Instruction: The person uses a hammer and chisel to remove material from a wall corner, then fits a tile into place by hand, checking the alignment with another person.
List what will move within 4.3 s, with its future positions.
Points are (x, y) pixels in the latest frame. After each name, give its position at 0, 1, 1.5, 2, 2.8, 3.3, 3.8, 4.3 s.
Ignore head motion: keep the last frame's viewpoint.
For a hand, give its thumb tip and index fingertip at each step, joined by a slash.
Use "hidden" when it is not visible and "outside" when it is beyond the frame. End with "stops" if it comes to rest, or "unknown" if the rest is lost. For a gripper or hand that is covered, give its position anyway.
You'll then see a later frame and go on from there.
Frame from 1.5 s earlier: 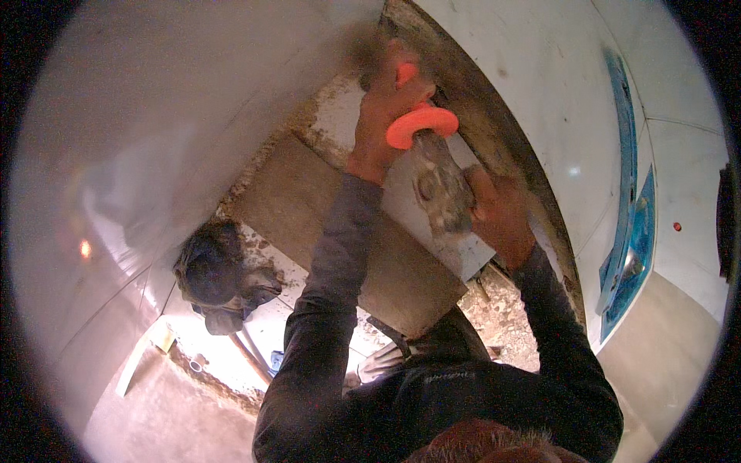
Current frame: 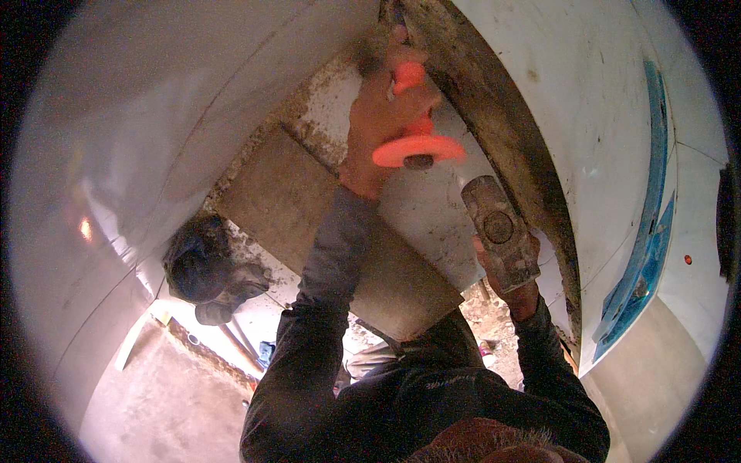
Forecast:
chisel with orange hand guard: (416, 130) (420, 112) (276, 291) (268, 334) (264, 338) (268, 344) stops
club hammer with wooden handle: (500, 234) (444, 251) (369, 331) (263, 322) (270, 317) stops
left hand: (431, 103)/(434, 87) (435, 98)/(433, 79) (309, 270)/(298, 253) (274, 328)/(261, 321) (274, 332)/(260, 338) (311, 276)/(299, 267) (290, 275)/(298, 266) (307, 272)/(312, 278)
right hand: (478, 246)/(484, 227) (449, 231)/(452, 203) (388, 329)/(378, 305) (296, 333)/(284, 312) (304, 332)/(296, 319) (450, 313)/(446, 301) (438, 282)/(434, 277) (358, 58)/(371, 34)

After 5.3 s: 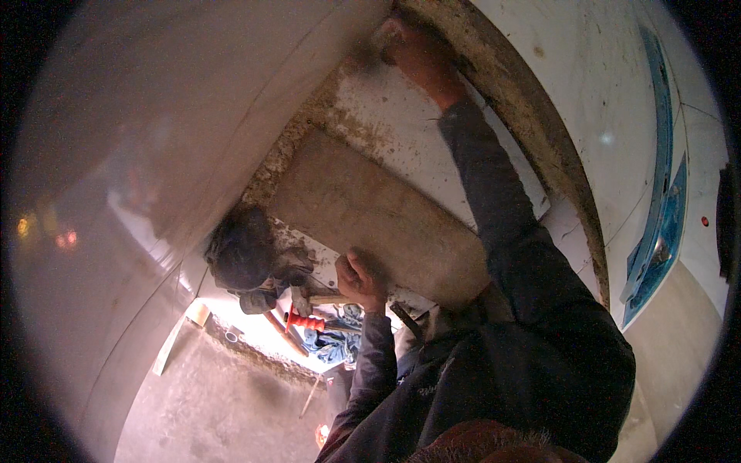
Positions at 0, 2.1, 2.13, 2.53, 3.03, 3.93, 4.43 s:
rectangular white tile with brown back: (380, 218) (436, 166) (442, 162) (472, 141) (501, 118) (509, 133) (529, 129)
left hand: (351, 253)/(358, 263) (435, 202)/(414, 175) (440, 194)/(420, 168) (476, 135)/(459, 116) (493, 84)/(453, 61) (455, 43)/(437, 7) (487, 29)/outside
right hand: (392, 43)/(389, 20) (520, 254)/(505, 250) (523, 254)/(507, 248) (536, 242)/(523, 231) (561, 232)/(542, 213) (571, 219)/(558, 208) (560, 243)/(542, 248)

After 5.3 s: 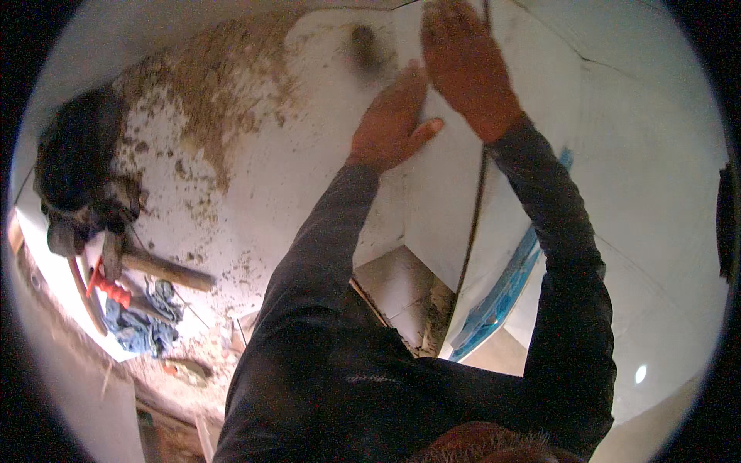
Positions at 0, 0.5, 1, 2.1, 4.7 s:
rectangular white tile with brown back: (442, 162) (441, 153) (437, 160) (472, 130) (441, 183)
left hand: (438, 123)/(419, 72) (436, 123)/(415, 74) (431, 120)/(410, 76) (487, 88)/(461, 25) (455, 283)/(462, 222)
right hand: (427, 49)/(428, 22) (366, 51)/(379, 44) (421, 47)/(421, 37) (526, 46)/(518, 27) (518, 46)/(520, 27)

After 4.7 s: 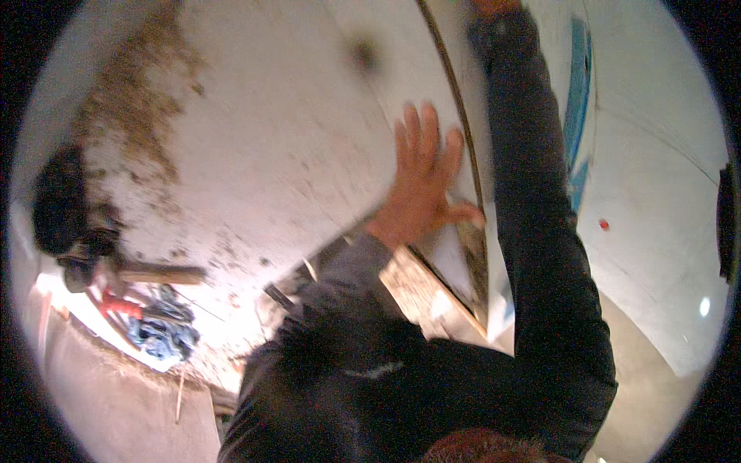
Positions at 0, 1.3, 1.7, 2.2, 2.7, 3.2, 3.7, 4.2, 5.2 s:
rectangular white tile with brown back: (417, 87) (403, 44) (391, 61) (403, 72) (380, 48) (382, 10) (355, 26) (299, 74) (273, 180)
left hand: (478, 218)/(457, 129) (403, 21)/outside (367, 26)/outside (350, 10)/outside (344, 13)/outside (428, 24)/outside (412, 16)/outside (253, 68)/(241, 52) (216, 209)/(232, 169)

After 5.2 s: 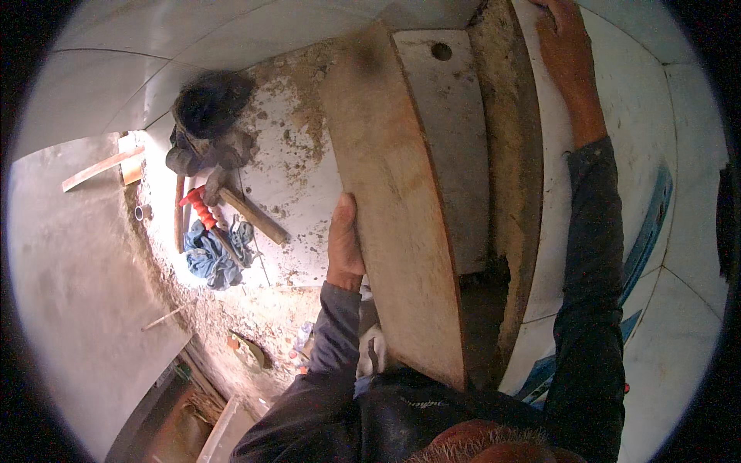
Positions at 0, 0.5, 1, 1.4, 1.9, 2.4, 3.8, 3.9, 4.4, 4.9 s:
chisel with orange hand guard: (205, 216) (205, 216) (205, 216) (205, 216) (205, 216) (205, 216) (205, 216) (205, 216) (201, 220) (161, 230)
club hammer with wooden handle: (234, 201) (234, 201) (234, 201) (234, 201) (234, 201) (234, 201) (234, 201) (234, 201) (220, 197) (257, 176)
rectangular white tile with brown back: (394, 208) (371, 211) (297, 236) (317, 222) (323, 219) (306, 230) (318, 187) (325, 193) stops
left hand: (344, 199)/(369, 183) (322, 216)/(344, 196) (256, 260)/(262, 242) (270, 232)/(279, 227) (292, 240)/(277, 225) (286, 268)/(272, 249) (300, 237)/(289, 221) (301, 241)/(291, 222) (220, 217)/(208, 219) (168, 230)/(171, 217)
right hand: (550, 15)/outside (546, 16)/outside (547, 13)/outside (543, 10)/outside (412, 59)/(425, 55) (448, 139)/(470, 136) (358, 243)/(362, 216) (360, 239)/(363, 214) (256, 225)/(255, 214) (255, 219)/(273, 198)

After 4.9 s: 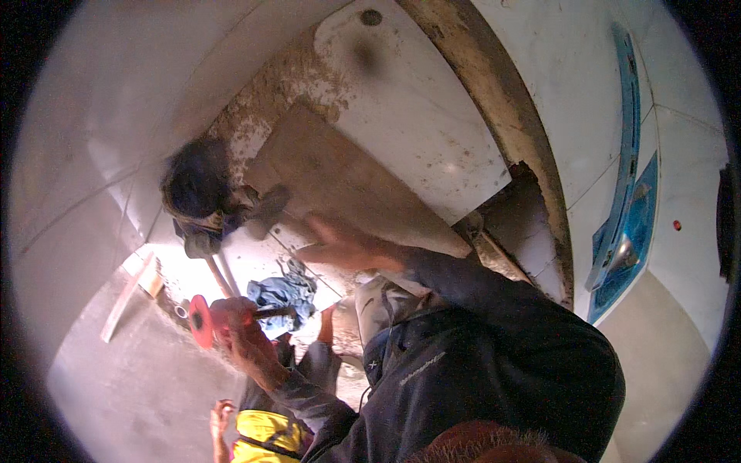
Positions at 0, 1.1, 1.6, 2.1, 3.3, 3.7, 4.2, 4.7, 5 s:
chisel with orange hand guard: (229, 317) (452, 83) (455, 87) (450, 85) (451, 79) (442, 76) (449, 77) (423, 62) (420, 54)
club hammer with wooden handle: (278, 218) (512, 205) (528, 200) (499, 213) (503, 210) (481, 171) (499, 215) (493, 163) (449, 131)
left hand: (234, 313)/(229, 301) (462, 94)/(441, 47) (473, 99)/(460, 66) (472, 101)/(464, 77) (478, 90)/(463, 69) (470, 85)/(453, 62) (473, 92)/(463, 72) (454, 76)/(442, 56) (447, 70)/(438, 49)
right hand: (300, 253)/(302, 226) (472, 210)/(480, 200) (477, 209)/(486, 201) (463, 206)/(474, 197) (466, 178)/(480, 163) (459, 186)/(479, 175) (461, 178)/(475, 164) (464, 177)/(481, 164) (445, 161)/(458, 135)

